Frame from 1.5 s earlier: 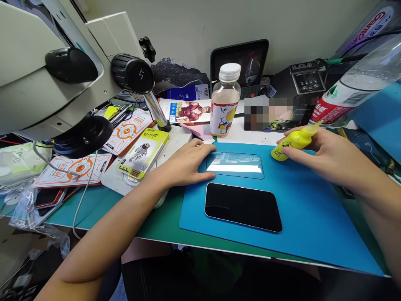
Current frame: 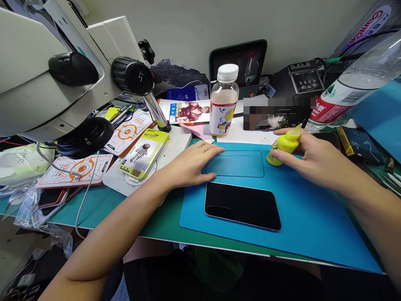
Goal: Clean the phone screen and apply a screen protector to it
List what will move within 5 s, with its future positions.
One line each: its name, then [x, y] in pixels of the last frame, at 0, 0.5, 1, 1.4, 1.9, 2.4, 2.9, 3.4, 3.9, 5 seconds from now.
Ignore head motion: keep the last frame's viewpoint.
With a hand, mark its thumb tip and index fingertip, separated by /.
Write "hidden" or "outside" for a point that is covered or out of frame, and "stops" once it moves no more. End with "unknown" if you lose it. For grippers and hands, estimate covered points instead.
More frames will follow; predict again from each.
yellow squeeze bottle: [284, 146] [283, 148] [270, 177] [257, 192] [261, 191] [258, 190] [258, 193] [259, 192] [275, 185] [297, 154]
white cleaning wipe: [208, 141] [208, 141] [208, 141] [208, 141] [208, 141] [208, 141] [208, 141] [208, 141] [208, 141] [201, 149]
left hand: [214, 172]/[226, 153] [214, 173]/[225, 154] [214, 172]/[225, 156] [214, 167]/[222, 159] [214, 168]/[222, 161] [214, 168]/[221, 162] [214, 167]/[222, 157] [214, 168]/[221, 161] [212, 167]/[220, 160] [189, 144]/[197, 141]
right hand: [269, 150]/[273, 135] [265, 160]/[267, 147] [262, 186]/[253, 168] [254, 201]/[240, 185] [259, 197]/[245, 185] [254, 196]/[243, 185] [255, 198]/[244, 189] [256, 198]/[246, 187] [270, 193]/[256, 177] [285, 160]/[284, 143]

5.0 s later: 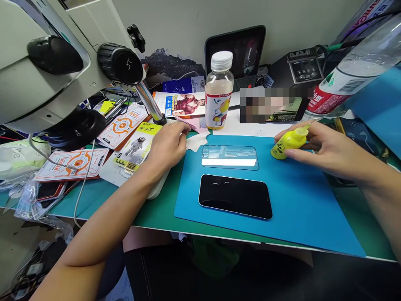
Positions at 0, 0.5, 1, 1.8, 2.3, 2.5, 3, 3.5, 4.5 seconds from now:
white cleaning wipe: [197, 141] [198, 140] [203, 139] [221, 166] [228, 161] [229, 158] [225, 157] [218, 157] [221, 156]
left hand: [184, 137]/[192, 133] [192, 144]/[190, 146] [196, 131]/[195, 135] [217, 159]/[220, 159] [213, 154]/[217, 155] [211, 152]/[216, 153] [216, 155]/[218, 149] [205, 148]/[214, 150] [206, 150]/[214, 151]
right hand: [279, 150]/[279, 135] [295, 160]/[305, 97] [269, 172]/[275, 129] [226, 164]/[220, 167] [231, 161]/[217, 162] [229, 157]/[218, 160] [232, 151]/[216, 149] [229, 153]/[216, 149] [233, 150]/[223, 150]

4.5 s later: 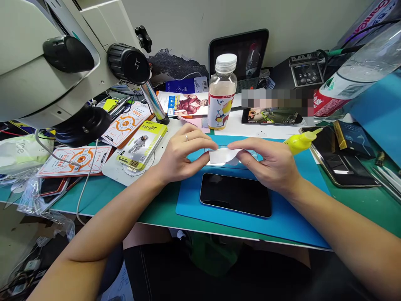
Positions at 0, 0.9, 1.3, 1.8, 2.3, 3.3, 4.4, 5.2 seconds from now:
white cleaning wipe: [224, 156] [225, 155] [228, 151] [228, 159] [230, 160] [230, 165] [231, 158] [229, 163]
left hand: [209, 150]/[218, 150] [207, 147]/[214, 154] [210, 152]/[213, 150] [216, 152]/[223, 154] [206, 153]/[225, 146] [221, 161]/[218, 166] [219, 161]/[215, 162] [202, 161]/[206, 165]
right hand: [235, 150]/[226, 150] [238, 151]/[228, 156] [233, 153]/[224, 133] [229, 159]/[216, 150] [234, 157]/[223, 160] [233, 161]/[218, 163] [226, 159]/[230, 160] [226, 163]/[219, 162]

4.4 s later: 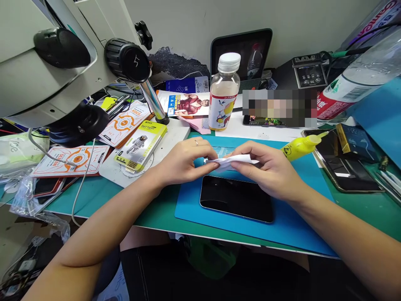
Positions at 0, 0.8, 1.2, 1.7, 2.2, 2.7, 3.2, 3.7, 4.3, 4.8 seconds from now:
white cleaning wipe: [233, 161] [230, 166] [221, 188] [206, 188] [207, 192] [211, 195] [212, 186] [220, 189] [223, 197] hidden
black smartphone: [236, 198] [236, 198] [236, 198] [236, 198] [236, 198] [233, 196] [235, 187] stops
left hand: [220, 163]/[216, 165] [203, 164]/[207, 167] [197, 154]/[202, 160] [202, 160]/[206, 166] [210, 171]/[214, 171] [211, 207]/[232, 174] [213, 196]/[227, 166] [213, 196]/[230, 167] [213, 195]/[230, 163] [213, 195]/[231, 158]
right hand: [227, 163]/[231, 163] [228, 166]/[220, 165] [231, 186]/[212, 191] [221, 237]/[204, 190] [222, 246]/[204, 192] [224, 204]/[207, 194] [217, 201]/[206, 181] [220, 219]/[209, 182] [224, 247]/[206, 183] [221, 247]/[203, 185]

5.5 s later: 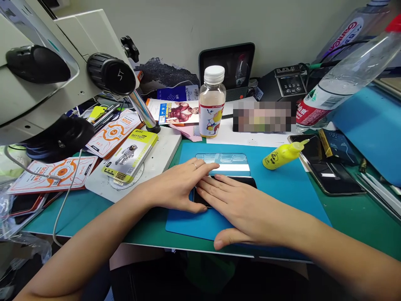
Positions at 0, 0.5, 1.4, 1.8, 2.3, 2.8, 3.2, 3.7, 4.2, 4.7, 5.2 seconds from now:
white cleaning wipe: hidden [210, 182] [217, 199] [216, 200] [212, 206] [210, 209] [209, 209] [209, 198] [210, 199] [206, 212] [205, 215]
left hand: [205, 205]/[223, 170] [202, 203]/[212, 181] [196, 204]/[205, 182] [197, 203]/[206, 181] [202, 211]/[212, 177] [214, 213]/[214, 175] [217, 203]/[215, 174] [213, 187]/[214, 170] [215, 192]/[216, 175] [214, 190]/[216, 172] [212, 188]/[217, 168]
right hand: [211, 248]/[193, 189] [209, 240]/[192, 191] [213, 247]/[195, 191] [216, 247]/[197, 192] [207, 249]/[193, 189] [204, 250]/[190, 193] [201, 244]/[189, 197] [200, 233]/[193, 200] [202, 227]/[196, 202] [202, 241]/[191, 202] [202, 246]/[188, 200]

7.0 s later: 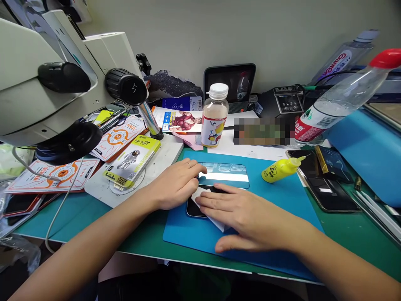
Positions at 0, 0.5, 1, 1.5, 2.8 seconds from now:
white cleaning wipe: [210, 209] [212, 204] [214, 205] [214, 215] [228, 204]
right hand: [213, 250]/[196, 205] [207, 240]/[193, 194] [212, 246]/[200, 210] [218, 249]/[202, 220] [217, 216]/[202, 184]

